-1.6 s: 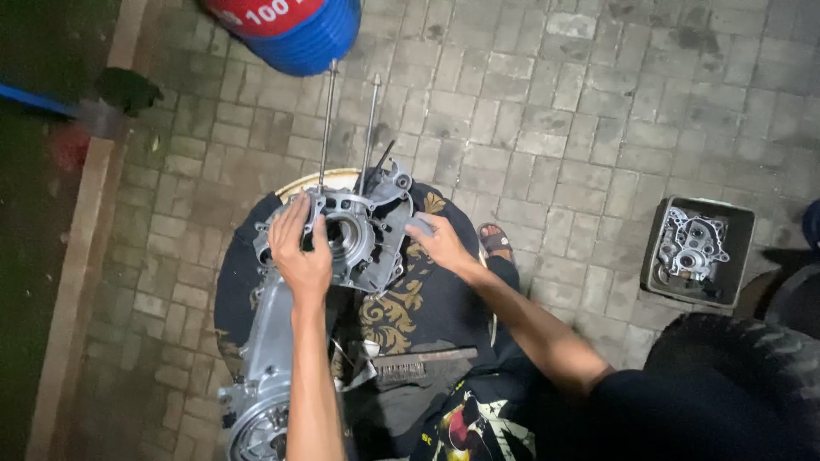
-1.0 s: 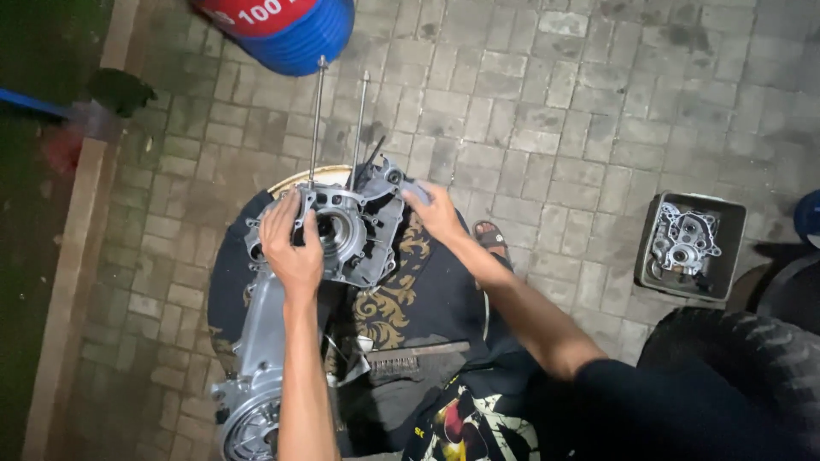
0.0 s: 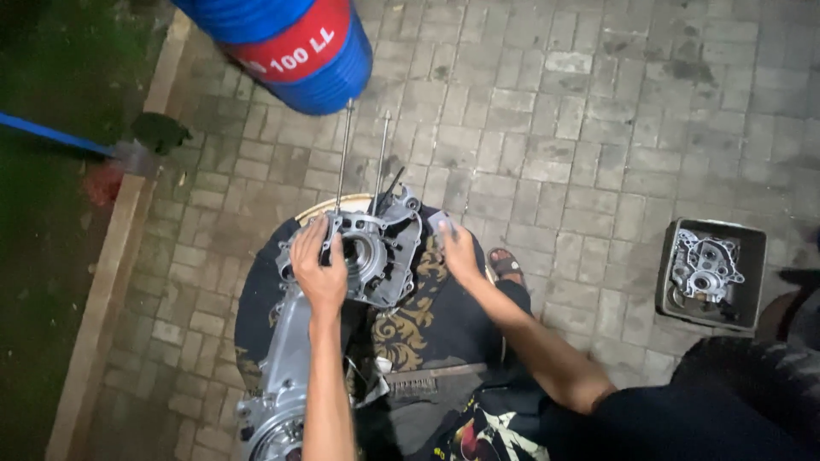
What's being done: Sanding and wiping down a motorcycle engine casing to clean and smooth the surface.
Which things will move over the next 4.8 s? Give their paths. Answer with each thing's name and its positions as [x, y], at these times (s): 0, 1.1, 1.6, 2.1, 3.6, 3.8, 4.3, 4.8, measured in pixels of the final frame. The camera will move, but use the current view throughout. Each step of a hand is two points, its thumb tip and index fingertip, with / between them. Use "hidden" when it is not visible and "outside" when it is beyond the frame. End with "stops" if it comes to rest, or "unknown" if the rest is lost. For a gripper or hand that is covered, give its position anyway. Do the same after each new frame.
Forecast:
small gray sandpaper piece: [439, 223] [425, 257] [418, 255] [423, 252] [436, 228] [437, 235] [440, 230] [420, 286]
left hand: [340, 234]/[328, 220] [338, 231]/[327, 217] [338, 230]/[327, 217] [340, 230]/[329, 216] [339, 230]/[327, 217] [338, 230]/[326, 216] [339, 231]/[327, 217] [347, 302]/[321, 279]
right hand: [441, 221]/[436, 237] [412, 262]/[419, 258] [404, 265]/[414, 259] [408, 267]/[417, 257] [433, 227]/[440, 219] [428, 236]/[436, 224] [430, 228]/[437, 226] [422, 302]/[422, 274]

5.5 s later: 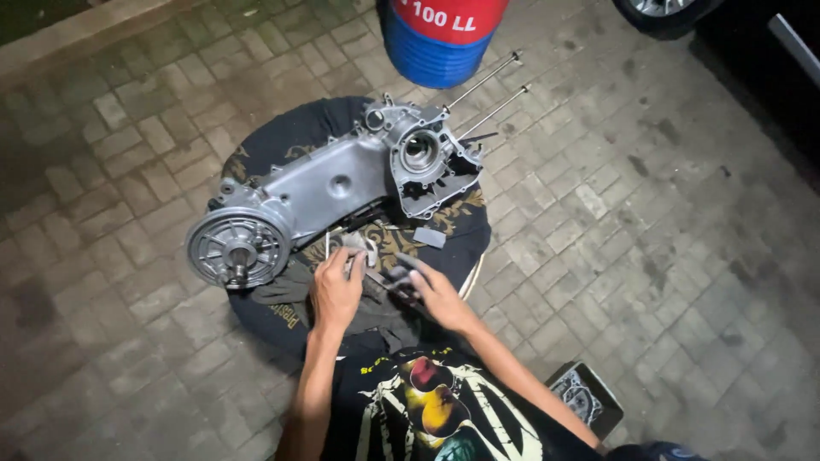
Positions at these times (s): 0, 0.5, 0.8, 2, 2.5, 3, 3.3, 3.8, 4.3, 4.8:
dirty white rag: [357, 246] [422, 260] [439, 279] [448, 367] [454, 385] [414, 265] [445, 236] [488, 162] [452, 117] [452, 121]
left hand: [365, 255]/[362, 256] [432, 311]/[440, 303] [417, 323]/[418, 316] [452, 334]/[457, 319] [462, 369]/[436, 363] [395, 264]/[380, 266] [446, 240]/[445, 245] [355, 271]/[366, 269] [302, 322]/[308, 316] [325, 193]/[318, 186]
right hand: [401, 269]/[398, 261] [446, 253]/[440, 251] [462, 265]/[461, 249] [454, 347]/[441, 343] [470, 422]/[458, 404] [542, 264]/[508, 243] [445, 252]/[449, 241] [491, 148]/[496, 143] [452, 145]/[446, 107] [444, 154]/[440, 118]

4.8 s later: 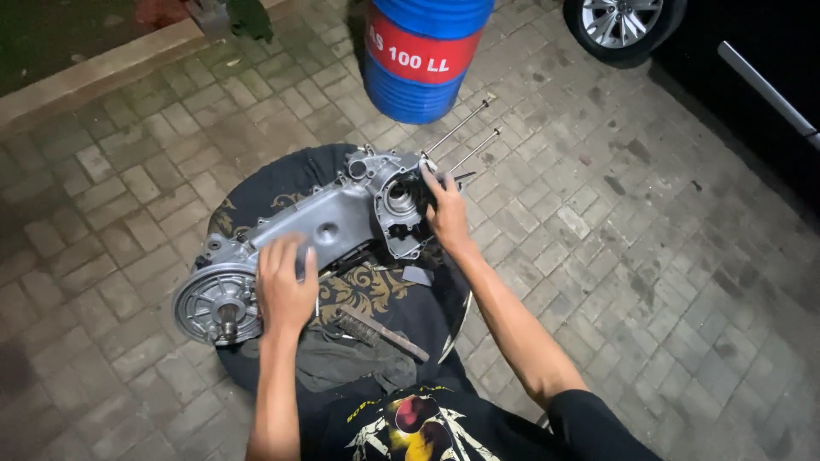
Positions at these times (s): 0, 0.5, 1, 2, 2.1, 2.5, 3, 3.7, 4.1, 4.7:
dirty white rag: [430, 169] [437, 169] [431, 164] [409, 178] [404, 176] [396, 179] [381, 189] [382, 212] stops
left hand: [311, 249]/[304, 243] [319, 214]/[307, 193] stops
right hand: [426, 199]/[419, 167] [437, 196]/[431, 166] [416, 207]/[429, 158] [415, 220]/[408, 182] [408, 225]/[397, 185] [397, 217]/[387, 187] [387, 214]/[373, 194] [377, 223]/[383, 202] [376, 219]/[384, 209] [376, 214]/[385, 208]

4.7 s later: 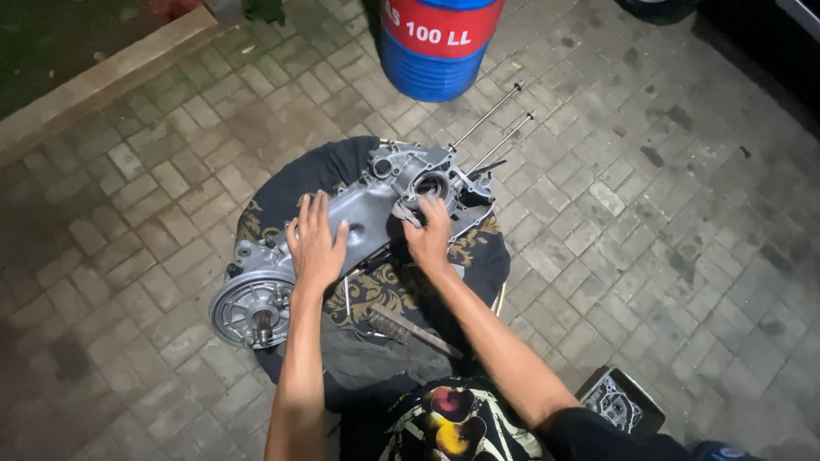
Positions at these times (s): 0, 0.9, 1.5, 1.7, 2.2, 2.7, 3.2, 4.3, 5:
dirty white rag: [407, 213] [411, 226] [410, 215] [412, 224] [408, 223] [425, 247] [432, 248] [438, 275] [437, 269]
right hand: [402, 215]/[411, 208] [405, 228]/[405, 219] [405, 218]/[410, 210] [407, 224]/[412, 221] [404, 230]/[412, 229] [419, 258]/[424, 258] [422, 265]/[423, 261] [436, 266]/[443, 261] [433, 256]/[442, 260]

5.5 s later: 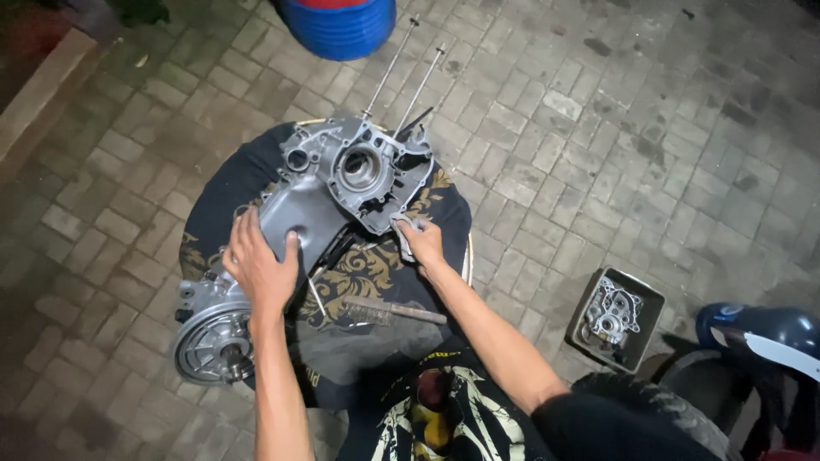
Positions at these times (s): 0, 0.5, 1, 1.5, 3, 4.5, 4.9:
dirty white rag: [406, 234] [412, 228] [428, 240] [398, 247] [428, 204] [433, 195] [422, 171]
right hand: [404, 223]/[408, 228] [411, 211]/[414, 217] [428, 228]/[430, 231] [386, 243]/[388, 234] [434, 213]/[421, 197] [410, 210]/[438, 178] [394, 195]/[418, 158]

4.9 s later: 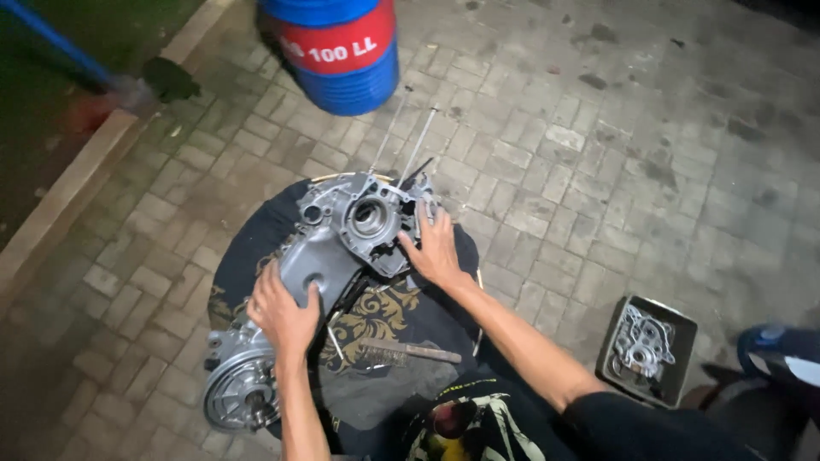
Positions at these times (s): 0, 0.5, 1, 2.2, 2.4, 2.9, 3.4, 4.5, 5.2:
small gray sandpaper piece: [419, 279] [419, 279] [419, 279] [419, 279] [419, 279] [419, 279] [419, 290] [426, 259] [421, 250]
dirty white rag: [425, 211] [439, 211] [422, 218] [363, 323] [342, 330] stops
left hand: [314, 289]/[276, 265] [313, 288]/[276, 266] [313, 289]/[277, 266] [310, 283]/[277, 259] [316, 313]/[295, 289] [345, 389]/[337, 371] [346, 364]/[346, 352] [347, 366]/[338, 347] [346, 365]/[338, 348]
right hand: [399, 236]/[419, 200] [417, 228]/[439, 197] [404, 240]/[416, 203] [384, 352]/[369, 333] [405, 325]/[406, 327] [439, 298]/[433, 283] [425, 300]/[418, 289] [418, 256]/[419, 267] [409, 255]/[406, 238]

